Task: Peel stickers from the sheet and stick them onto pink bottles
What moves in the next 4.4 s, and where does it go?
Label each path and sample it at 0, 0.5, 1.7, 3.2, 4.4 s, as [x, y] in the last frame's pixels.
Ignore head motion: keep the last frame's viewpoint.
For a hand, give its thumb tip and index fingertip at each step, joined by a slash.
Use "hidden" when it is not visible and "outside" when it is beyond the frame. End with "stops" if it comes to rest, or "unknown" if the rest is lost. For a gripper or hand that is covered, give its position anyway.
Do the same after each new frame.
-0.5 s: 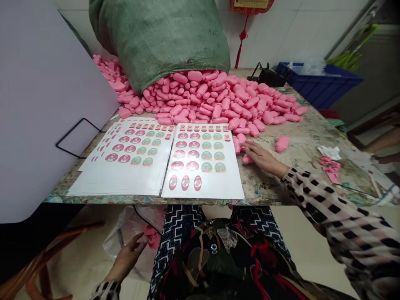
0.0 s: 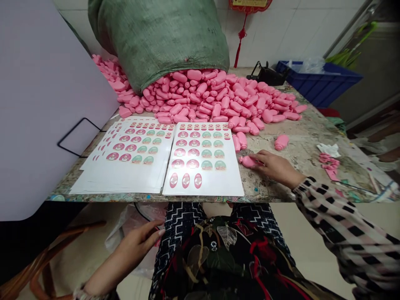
small pink plastic bottle: [249, 162] [199, 196] [189, 178] stops
left hand: [164, 233]/[167, 227] [198, 195]/[204, 183] [191, 178]/[190, 183] stops
right hand: [252, 166]/[249, 158] [205, 199]/[199, 191] [207, 175]/[207, 176] [208, 175]/[208, 176] [206, 187]/[205, 190]

